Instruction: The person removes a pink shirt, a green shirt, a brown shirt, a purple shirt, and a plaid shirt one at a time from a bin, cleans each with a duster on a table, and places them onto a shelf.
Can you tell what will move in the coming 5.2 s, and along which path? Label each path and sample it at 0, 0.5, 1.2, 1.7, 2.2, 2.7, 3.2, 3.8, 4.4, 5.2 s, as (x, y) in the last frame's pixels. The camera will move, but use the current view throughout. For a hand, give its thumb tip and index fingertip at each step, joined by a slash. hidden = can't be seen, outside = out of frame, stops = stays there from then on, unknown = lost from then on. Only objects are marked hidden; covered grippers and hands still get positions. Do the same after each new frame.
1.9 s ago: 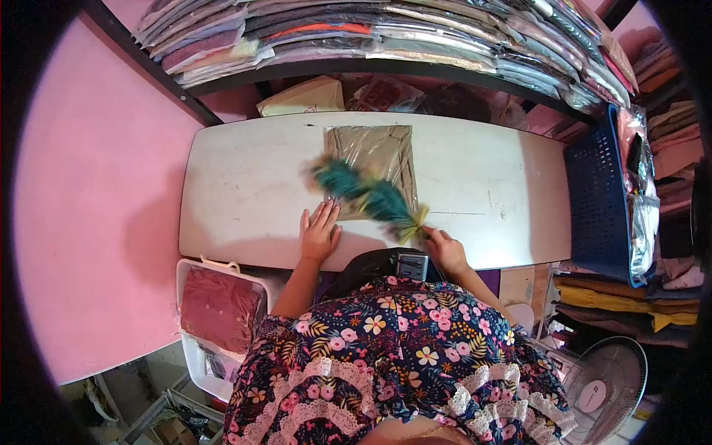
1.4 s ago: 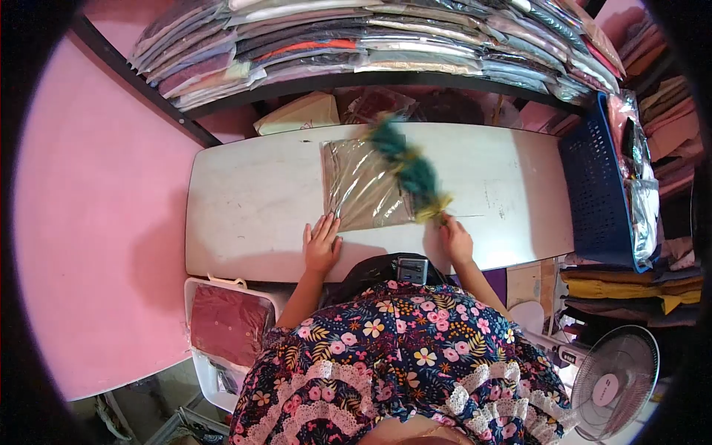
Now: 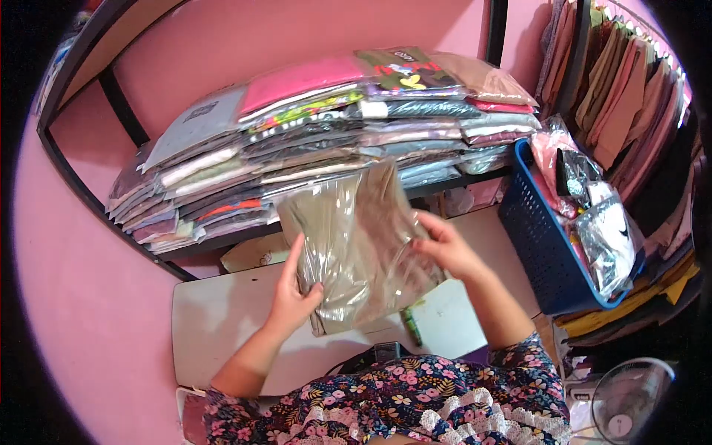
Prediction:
green and yellow feather duster: (408, 317) (408, 317) (408, 317) (408, 317) (408, 317) (408, 317) (408, 317) (408, 317) (408, 317) (294, 327)
olive-brown shirt in clear plastic bag: (358, 247) (417, 39) (397, 72) (404, 65) hidden hidden hidden hidden hidden hidden
purple patterned shirt in clear plastic bag: outside outside outside outside outside outside outside outside (153, 427) (240, 368)
left hand: (318, 285)/(299, 236) (368, 44)/(361, 8) (355, 75)/(353, 61) (341, 249)/(344, 225) (297, 402)/(282, 392) outside outside outside (146, 443)/(140, 438) (232, 407)/(237, 409)
right hand: (414, 247)/(402, 214) (462, 32)/(454, 17) (433, 71)/(434, 56) (456, 106)/(457, 80) (356, 289)/(339, 277) (272, 363)/(264, 345) (265, 363)/(259, 347) (264, 364)/(257, 348) (304, 344)/(297, 329) (339, 358)/(343, 353)

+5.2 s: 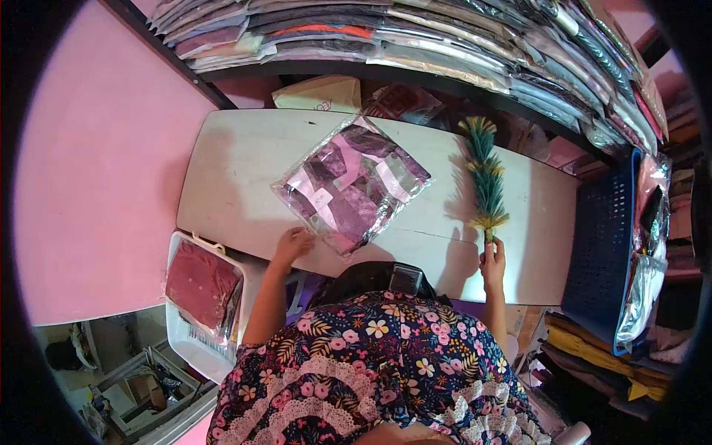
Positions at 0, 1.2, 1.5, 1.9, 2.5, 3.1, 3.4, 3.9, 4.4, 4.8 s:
green and yellow feather duster: (486, 187) (379, 187) (399, 168) (374, 164) (345, 204) (362, 169) (374, 153) (417, 153) (408, 172) (408, 175)
purple patterned shirt in clear plastic bag: (352, 185) (365, 176) (358, 178) (369, 178) stops
left hand: (307, 229)/(307, 232) (302, 214)/(303, 210) (290, 211)/(291, 206) (270, 206)/(261, 196) (284, 213)/(265, 197) (291, 214)/(272, 198) (292, 215)/(272, 198) (307, 220)/(304, 202) (303, 217)/(301, 202) (299, 216)/(296, 200)
right hand: (486, 244)/(487, 240) (424, 246)/(425, 229) (426, 227)/(426, 213) (405, 217)/(403, 204) (401, 230)/(394, 215) (399, 217)/(395, 203) (407, 207)/(404, 193) (443, 210)/(444, 196) (441, 230)/(441, 216) (439, 236)/(439, 222)

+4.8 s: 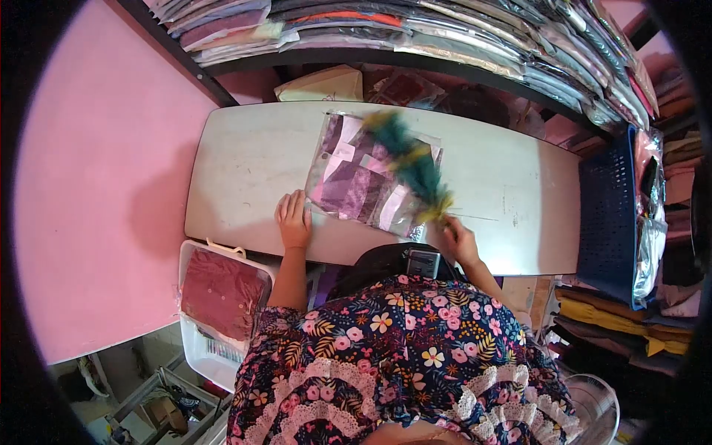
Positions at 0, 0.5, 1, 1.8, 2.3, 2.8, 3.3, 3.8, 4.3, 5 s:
green and yellow feather duster: (416, 170) (370, 219) (368, 196) (373, 163) (346, 187) (392, 161) (455, 158) (466, 164) (426, 155) (531, 192)
purple patterned shirt in clear plastic bag: (375, 176) (375, 176) (375, 176) (375, 176) (375, 176) (375, 176) (375, 176) (375, 176) (375, 176) (405, 149)
left hand: (307, 210)/(304, 193) (300, 210)/(290, 191) (302, 209)/(287, 190) (310, 211)/(301, 190) (313, 211)/(311, 196) (314, 211)/(312, 197) (316, 211)/(315, 197) (350, 222)/(351, 212) (339, 195)/(337, 188) (387, 124)/(381, 116)
right hand: (448, 230)/(448, 216) (436, 250)/(430, 237) (425, 238)/(418, 225) (415, 213)/(412, 196) (406, 212)/(400, 196) (432, 212)/(431, 199) (468, 215)/(472, 205) (471, 225)/(474, 212) (449, 212)/(451, 199) (515, 240)/(522, 233)

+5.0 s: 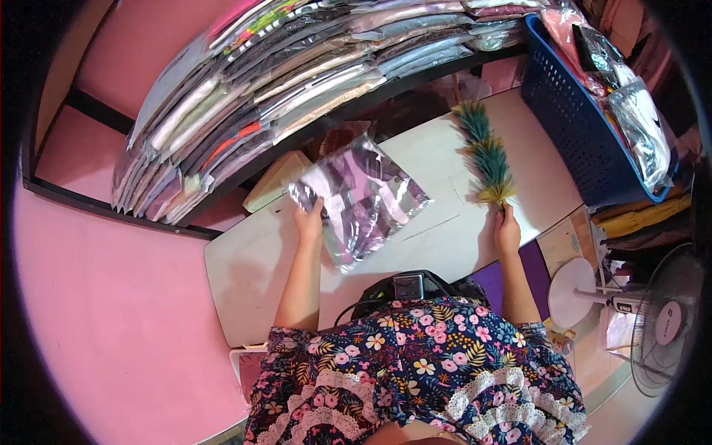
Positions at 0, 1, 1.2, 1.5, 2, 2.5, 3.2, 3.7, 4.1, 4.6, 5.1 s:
green and yellow feather duster: (488, 161) (414, 183) (384, 215) (405, 175) (362, 247) (360, 265) (360, 222) (368, 218) (392, 210) (399, 231) (383, 223)
purple patterned shirt in clear plastic bag: (359, 200) (373, 212) stops
left hand: (323, 197)/(316, 192) (343, 272)/(335, 254) (345, 272)/(336, 254) (345, 273)/(330, 254) (346, 271)/(326, 254) (350, 273)/(329, 255) (355, 275)/(344, 255) unknown
right hand: (501, 214)/(505, 202) (449, 233)/(448, 220) (440, 244)/(434, 232) (443, 220)/(442, 209) (422, 262)/(416, 251) (419, 277)/(410, 266) (418, 246)/(410, 236) (427, 236)/(420, 225) (443, 244)/(439, 234) (457, 262)/(452, 250) (440, 250)/(435, 238)

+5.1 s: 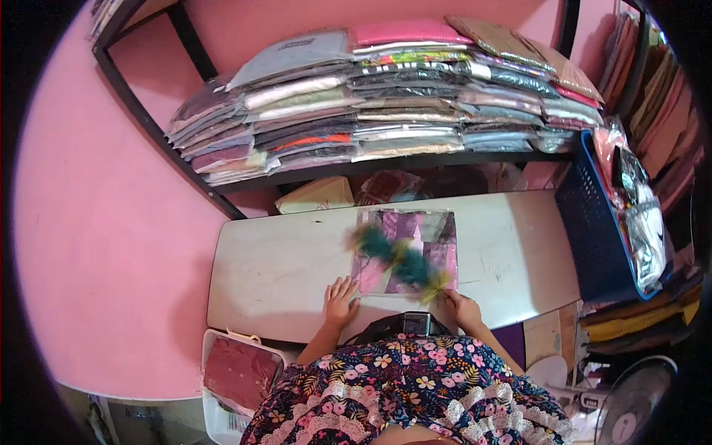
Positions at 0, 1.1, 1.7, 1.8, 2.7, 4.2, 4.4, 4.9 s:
green and yellow feather duster: (405, 265) (376, 288) (389, 259) (378, 279) (364, 290) (443, 239) (416, 268) (450, 253)
left hand: (357, 300)/(358, 282) (351, 308)/(353, 295) (338, 306)/(332, 290) (343, 308)/(339, 290) (340, 313)/(345, 301) (352, 301)/(346, 279) stops
right hand: (446, 302)/(445, 291) (427, 306)/(421, 295) (429, 298)/(425, 288) (425, 303)/(420, 294) (416, 306)/(410, 297) (461, 288)/(463, 277) (458, 309)/(456, 298) (471, 301)/(473, 290)

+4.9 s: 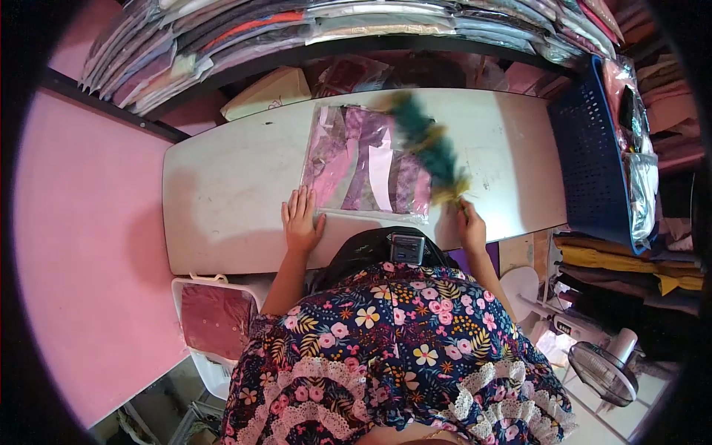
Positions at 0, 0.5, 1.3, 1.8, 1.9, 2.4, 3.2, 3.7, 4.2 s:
green and yellow feather duster: (435, 154) (372, 212) (375, 141) (407, 131) (388, 147) (474, 139) (480, 147) stops
purple patterned shirt in clear plastic bag: (369, 160) (369, 160) (369, 160) (369, 160) (369, 160) (373, 164) (218, 169) (324, 167) (313, 177)
left hand: (322, 216)/(311, 191) (315, 216)/(295, 191) (317, 215)/(315, 195) unknown
right hand: (460, 213)/(462, 199) (439, 245)/(431, 230) (421, 194)/(420, 177) (436, 188)/(438, 172) (433, 202)/(429, 185) (484, 195)/(491, 178) (451, 186)/(455, 168) (393, 183)/(390, 183) (353, 164)/(349, 142)

